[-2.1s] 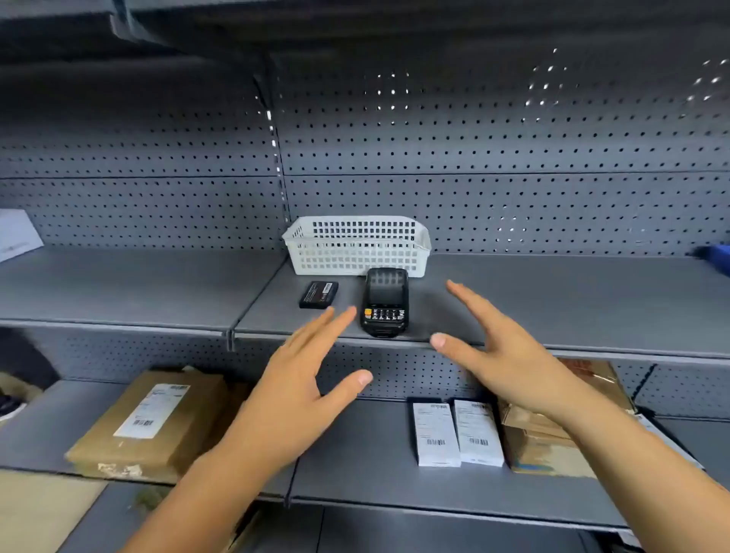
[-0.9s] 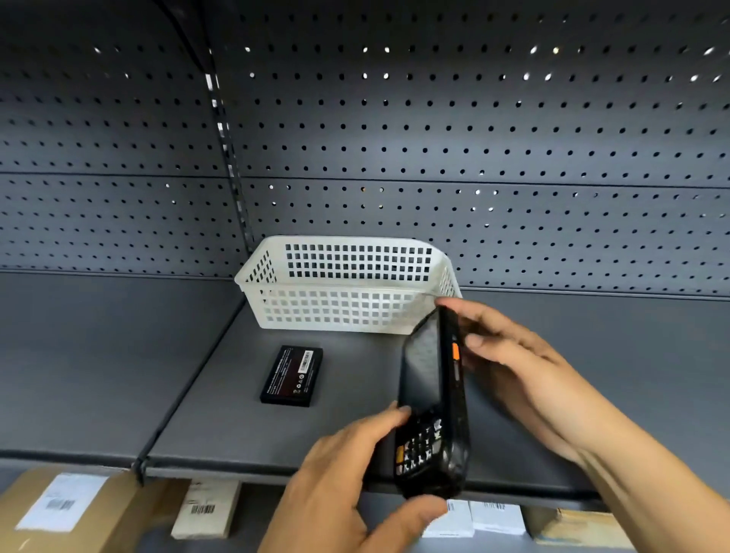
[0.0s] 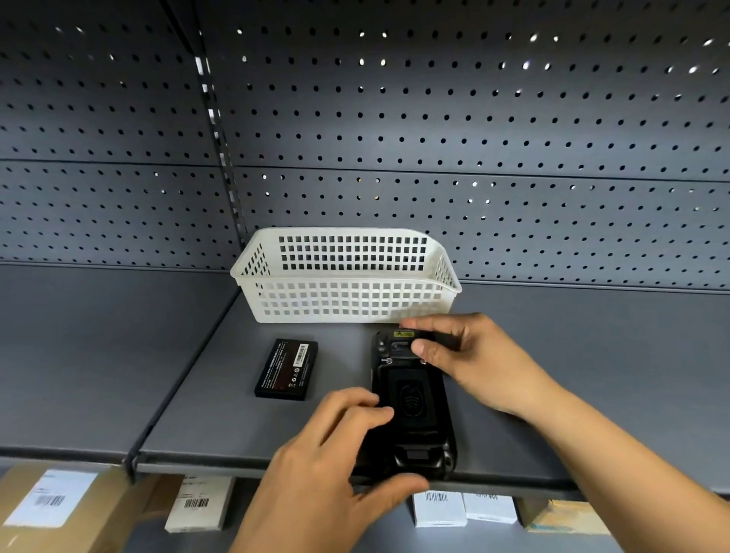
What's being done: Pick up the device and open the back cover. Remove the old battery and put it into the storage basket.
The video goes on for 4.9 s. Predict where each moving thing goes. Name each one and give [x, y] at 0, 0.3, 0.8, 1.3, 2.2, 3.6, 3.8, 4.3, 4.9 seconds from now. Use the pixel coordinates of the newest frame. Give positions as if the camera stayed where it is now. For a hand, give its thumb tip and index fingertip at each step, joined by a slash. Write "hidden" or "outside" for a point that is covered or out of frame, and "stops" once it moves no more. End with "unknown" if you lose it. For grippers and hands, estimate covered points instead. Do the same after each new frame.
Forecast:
black back cover: [413, 401] [414, 400] [412, 401] [412, 401] [413, 403] [566, 416] [564, 424] [552, 404] [552, 404]
black labeled battery: hidden hidden hidden hidden hidden [438, 403] [438, 403] [438, 403] [413, 405]
left hand: [439, 490]/[408, 427] [435, 491]/[407, 425] [385, 352]/[385, 331] [387, 351]/[383, 352] [442, 496]/[428, 432] [550, 497]/[537, 453] [563, 491]/[545, 458] [542, 402]/[530, 318] [402, 445]/[400, 408]
right hand: [414, 345]/[399, 322] [414, 345]/[399, 323] [434, 362]/[425, 345] [425, 351]/[432, 352] [413, 378]/[401, 349] [579, 399]/[570, 365] [575, 402]/[560, 369] [566, 369]/[539, 331] [432, 443]/[411, 394]

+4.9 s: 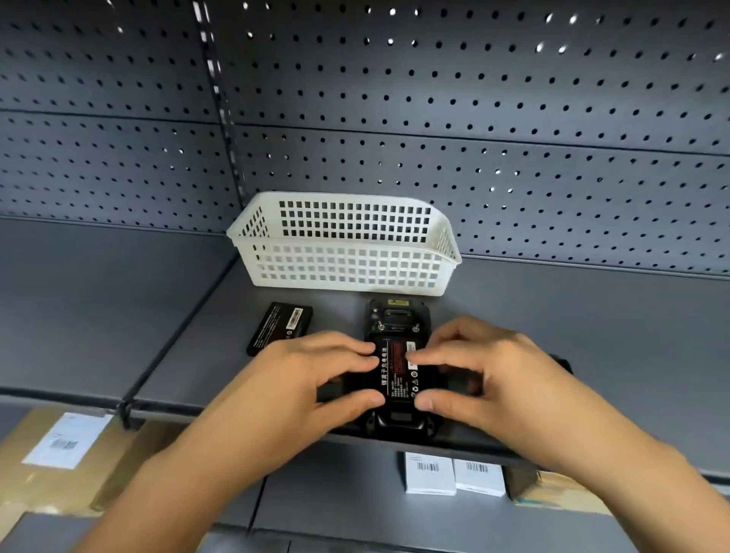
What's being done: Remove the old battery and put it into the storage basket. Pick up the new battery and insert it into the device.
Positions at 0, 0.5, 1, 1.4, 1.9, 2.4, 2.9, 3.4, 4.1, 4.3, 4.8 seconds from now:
black labeled battery: [398, 369] [398, 354] [396, 347] [373, 186] [369, 247] [355, 264] stops
black labeled battery: [281, 326] [281, 326] [281, 326] [281, 326] [281, 326] [281, 326] [277, 331] [269, 301] [276, 309] [294, 324] [396, 285]
left hand: [385, 407]/[387, 373] [381, 393]/[390, 346] [378, 385]/[381, 335] [357, 209]/[370, 185] [364, 231]/[333, 249] [316, 190]/[327, 174] [261, 356]/[272, 324] [242, 324]/[236, 276] [251, 337]/[244, 345] [266, 345]/[257, 355] [370, 331]/[371, 276]
right hand: [415, 407]/[398, 360] [426, 373]/[413, 350] [414, 386]/[408, 343] [388, 218]/[382, 194] [363, 238]/[387, 266] [356, 196]/[339, 192] [276, 324]/[297, 304] [276, 286]/[278, 296] [282, 329]/[274, 296] [303, 347]/[292, 314] [432, 285]/[423, 263]

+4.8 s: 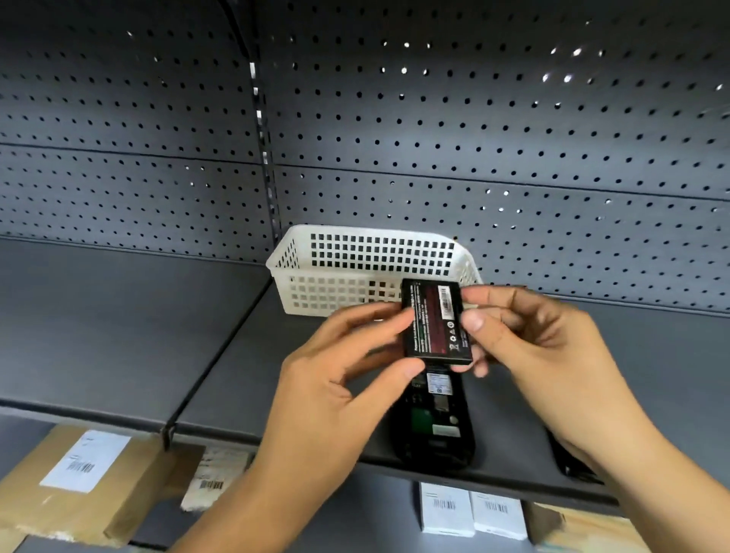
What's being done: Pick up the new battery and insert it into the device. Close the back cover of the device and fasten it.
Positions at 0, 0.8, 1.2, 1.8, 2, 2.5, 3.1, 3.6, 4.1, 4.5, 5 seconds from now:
black back cover: [570, 459] [570, 459] [570, 459] [570, 459] [579, 451] [595, 435] [607, 418] [625, 401] [570, 398] [439, 355] [436, 385]
black labeled battery: [436, 320] [434, 393] [434, 393] [430, 397] [435, 398] [435, 398] [435, 398] [435, 398] [435, 398] [435, 398] hidden
left hand: [413, 364]/[414, 312] [420, 427]/[426, 390] [422, 426]/[425, 390] [415, 411]/[425, 401] [422, 397]/[424, 397] [623, 484]/[592, 448] [613, 473]/[603, 423] [585, 445]/[600, 417] [539, 393]/[542, 376] [419, 370]/[414, 312] [417, 400]/[425, 358]
right hand: [472, 323]/[459, 300] [449, 434]/[444, 379] [450, 432]/[444, 380] [452, 421]/[438, 391] [467, 410]/[450, 380] [602, 419]/[590, 387] [611, 416]/[613, 379] [652, 411]/[652, 363] [610, 399]/[563, 345] [459, 369]/[466, 348] [453, 394]/[463, 377]

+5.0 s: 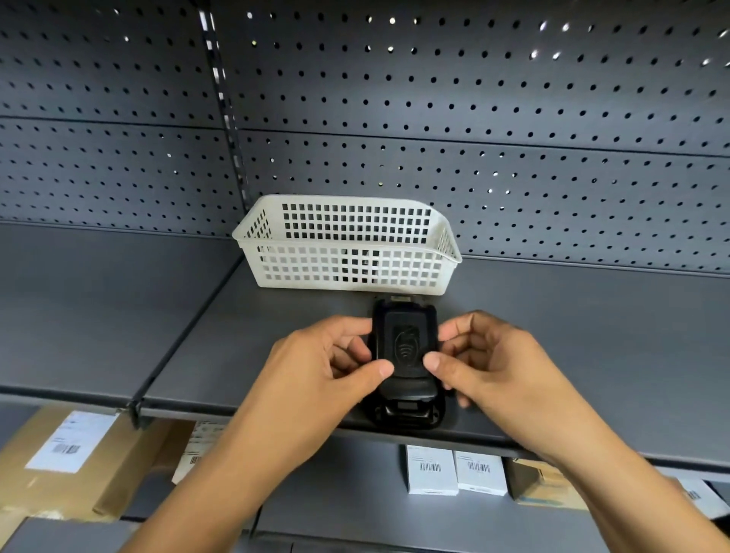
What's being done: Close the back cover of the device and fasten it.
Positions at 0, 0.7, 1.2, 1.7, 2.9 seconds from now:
left hand: [388, 364]/[394, 322] [391, 370]/[390, 336] [390, 337]/[386, 346] [391, 328]/[395, 318] [409, 435]/[394, 331]
right hand: [424, 357]/[434, 341] [421, 371]/[426, 344] [421, 345]/[423, 339] [418, 338]/[418, 319] [433, 364]/[415, 333]

